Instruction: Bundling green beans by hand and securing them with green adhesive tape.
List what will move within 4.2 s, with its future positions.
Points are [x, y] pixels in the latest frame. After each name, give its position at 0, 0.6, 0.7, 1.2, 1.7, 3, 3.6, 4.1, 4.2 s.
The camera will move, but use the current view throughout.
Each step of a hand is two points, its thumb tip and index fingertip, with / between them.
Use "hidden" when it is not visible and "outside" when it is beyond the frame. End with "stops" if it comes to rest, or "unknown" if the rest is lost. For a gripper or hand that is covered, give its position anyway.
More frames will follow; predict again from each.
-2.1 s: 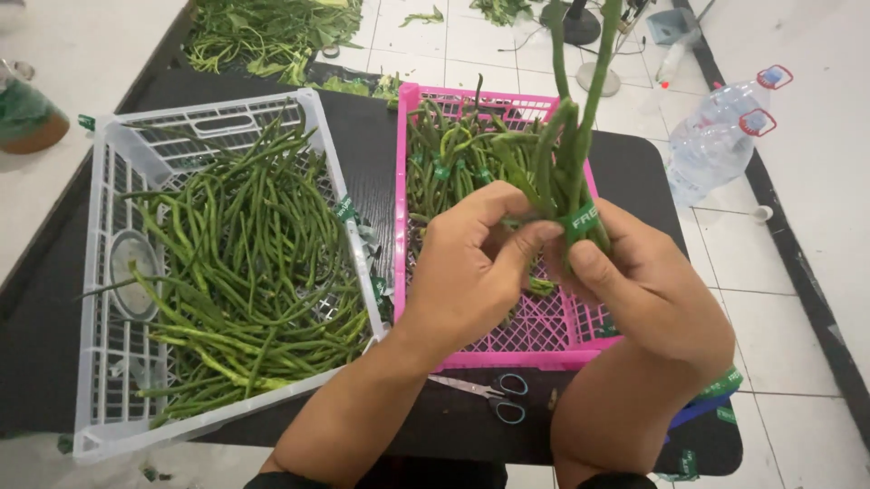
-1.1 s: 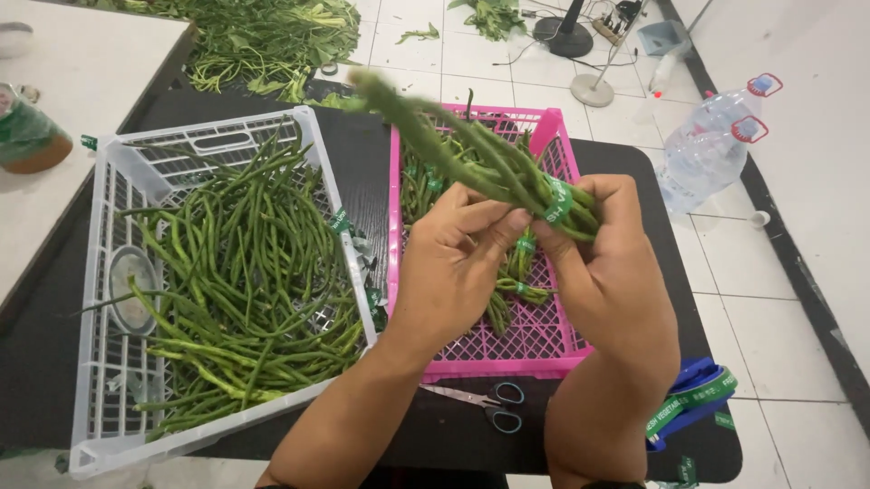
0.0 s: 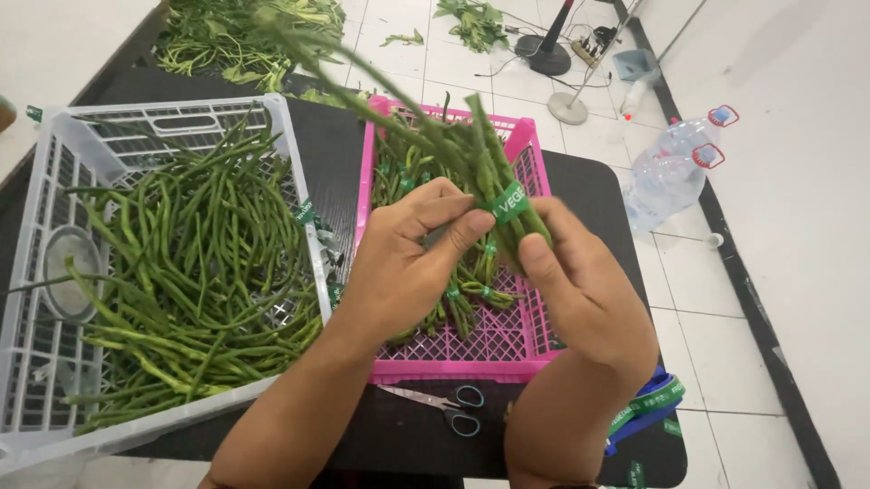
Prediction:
bundle of green beans: [492, 183] [494, 179] [496, 180] [501, 197] [470, 190] [487, 205] [481, 192] [467, 181] [462, 181]
left hand: [488, 216]/[490, 230] [479, 205]/[476, 231] [481, 208]/[480, 231] [480, 221]/[480, 234] [463, 208]/[465, 200] [479, 233]/[494, 211] [470, 223]/[481, 208] [456, 213]/[463, 198] [452, 209]/[459, 198]
right hand: [527, 239]/[503, 216] [499, 238]/[515, 209] [515, 238]/[517, 212] [539, 242]/[534, 208] [484, 227]/[507, 193] [498, 242]/[528, 204] [492, 224]/[524, 192] [472, 213]/[504, 199] [470, 210]/[499, 198]

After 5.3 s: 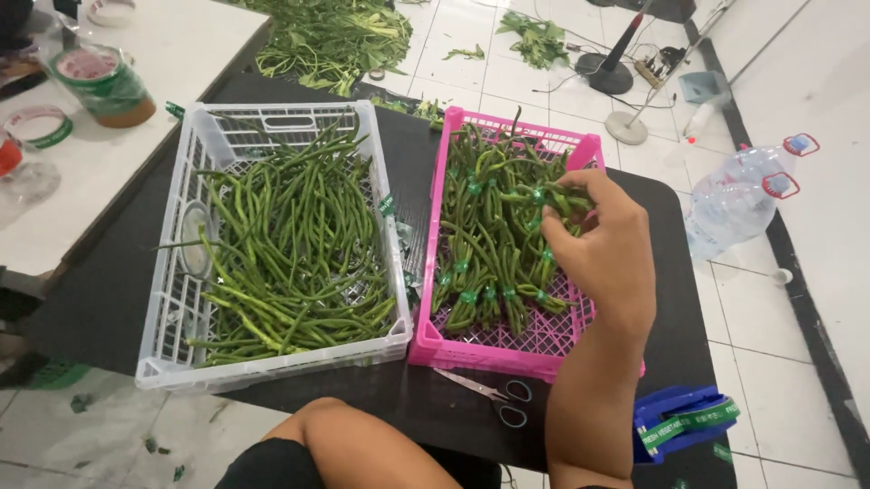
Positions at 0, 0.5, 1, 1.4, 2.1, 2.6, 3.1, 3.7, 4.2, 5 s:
bundle of green beans: [551, 200] [561, 188] [493, 277] stops
bundle of long green beans: hidden hidden hidden hidden [294, 181] [281, 142] [257, 78] [279, 102] [425, 89] [427, 95]
white plastic crate: [279, 242] [279, 242] [279, 242] [279, 242] [259, 226] [265, 225] [264, 236] [276, 258] [276, 258] [295, 240]
right hand: [548, 217]/[556, 188] [561, 212]/[569, 186] [499, 258]/[510, 236] [478, 216]/[468, 242] [320, 169]/[296, 180] [302, 122]/[292, 122] [331, 106]/[343, 118] [364, 108]/[358, 144] [734, 31]/[724, 80] [524, 148]/[533, 146]

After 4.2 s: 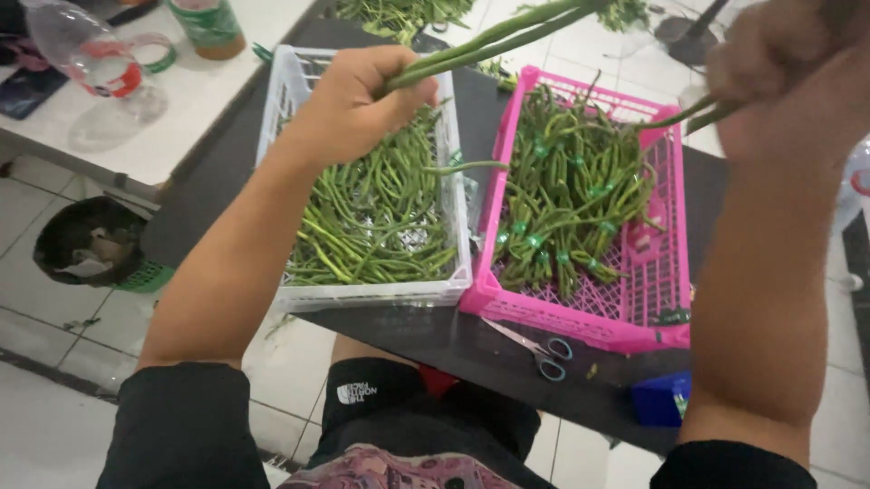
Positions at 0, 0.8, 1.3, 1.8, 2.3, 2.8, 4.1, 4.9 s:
bundle of long green beans: [523, 27] [508, 40] [524, 35] [510, 29] [607, 58] [610, 129] [479, 156] [530, 180]
left hand: [434, 85]/[425, 104] [427, 84]/[398, 109] [465, 135]/[429, 141] [437, 97]/[439, 102] [519, 107]/[528, 95] [601, 157]/[607, 158] [465, 118]/[495, 127] [468, 103]/[481, 163]
right hand: outside/[822, 40] [595, 103]/[603, 104] [610, 92]/[624, 103] [594, 112]/[595, 126] [606, 140]/[587, 137] [593, 180]/[590, 146] [594, 225]/[566, 198] [674, 266]/[597, 276]

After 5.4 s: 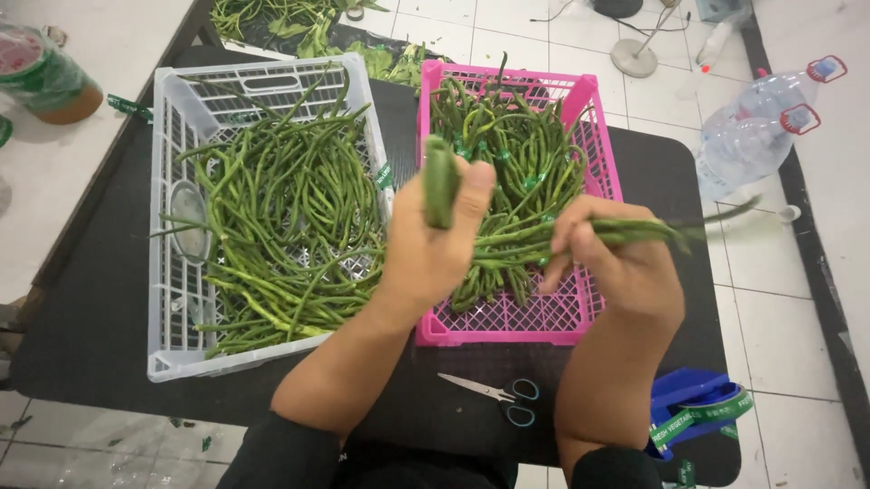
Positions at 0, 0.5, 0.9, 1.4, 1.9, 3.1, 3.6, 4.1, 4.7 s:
bundle of long green beans: [478, 242] [534, 227] [532, 222] [565, 265] [639, 384] [607, 438] [575, 442] [554, 441] [545, 442]
strip of green printed tape: hidden hidden hidden hidden [717, 439] [664, 469] [642, 465] [619, 467] [616, 467]
left hand: [481, 168]/[486, 202] [564, 306]/[517, 248] [529, 266]/[519, 210] [613, 302]/[572, 306] [677, 414]/[650, 431] [643, 482]/[606, 460] outside/[566, 468] [582, 479]/[558, 470] [570, 483]/[549, 473]
right hand: [571, 241]/[545, 249] [524, 229]/[513, 228] [523, 262]/[507, 175] [734, 318]/[766, 263] [729, 458]/[739, 437] outside/[644, 487] [609, 485]/[616, 484] [594, 487]/outside [657, 446]/[621, 423]

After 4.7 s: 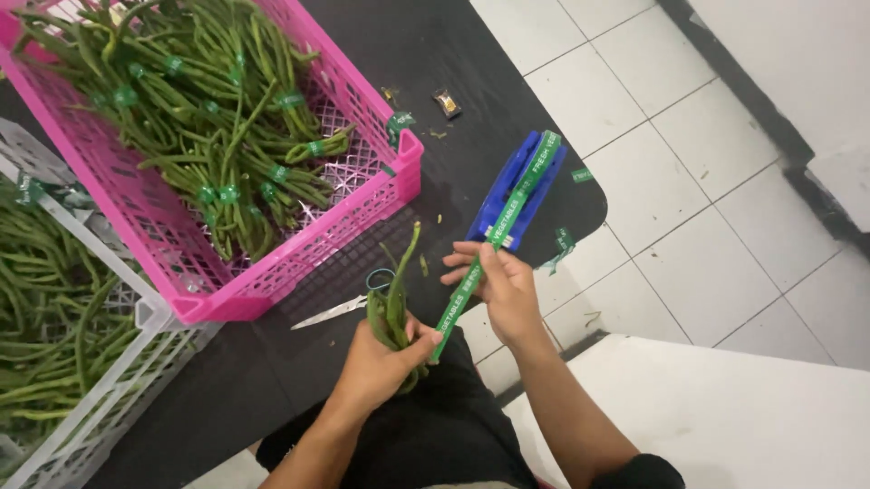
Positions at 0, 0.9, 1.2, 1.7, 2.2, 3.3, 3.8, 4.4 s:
bundle of long green beans: [391, 319] [242, 335] outside outside outside outside outside outside
strip of green printed tape: [465, 292] [340, 279] [15, 180] outside outside outside outside outside
left hand: [436, 335]/[409, 343] [312, 335]/[277, 356] [24, 277]/[3, 307] outside outside outside outside outside
right hand: [483, 248]/[454, 250] [355, 249]/[328, 193] [41, 220]/outside outside outside outside outside outside

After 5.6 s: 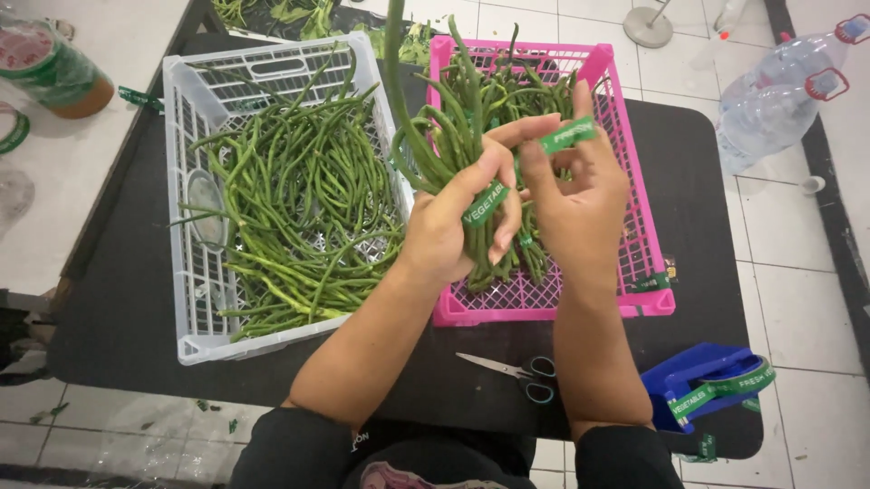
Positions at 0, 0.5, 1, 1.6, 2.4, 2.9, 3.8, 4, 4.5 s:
bundle of long green beans: [465, 177] [455, 163] [458, 158] [453, 156] [488, 170] [497, 169] [611, 128] [633, 124] [597, 111]
strip of green printed tape: [510, 177] [476, 190] [479, 190] [476, 185] [513, 191] [520, 193] [564, 150] [575, 156] [558, 151]
left hand: [495, 154]/[510, 190] [474, 131]/[478, 181] [484, 133]/[477, 187] [472, 129]/[489, 161] [502, 139]/[523, 143] [513, 140]/[536, 155] [540, 168]/[536, 164] [543, 171]/[534, 163] [539, 181]/[532, 181]
right hand: [523, 143]/[555, 110] [557, 165]/[563, 186] unknown

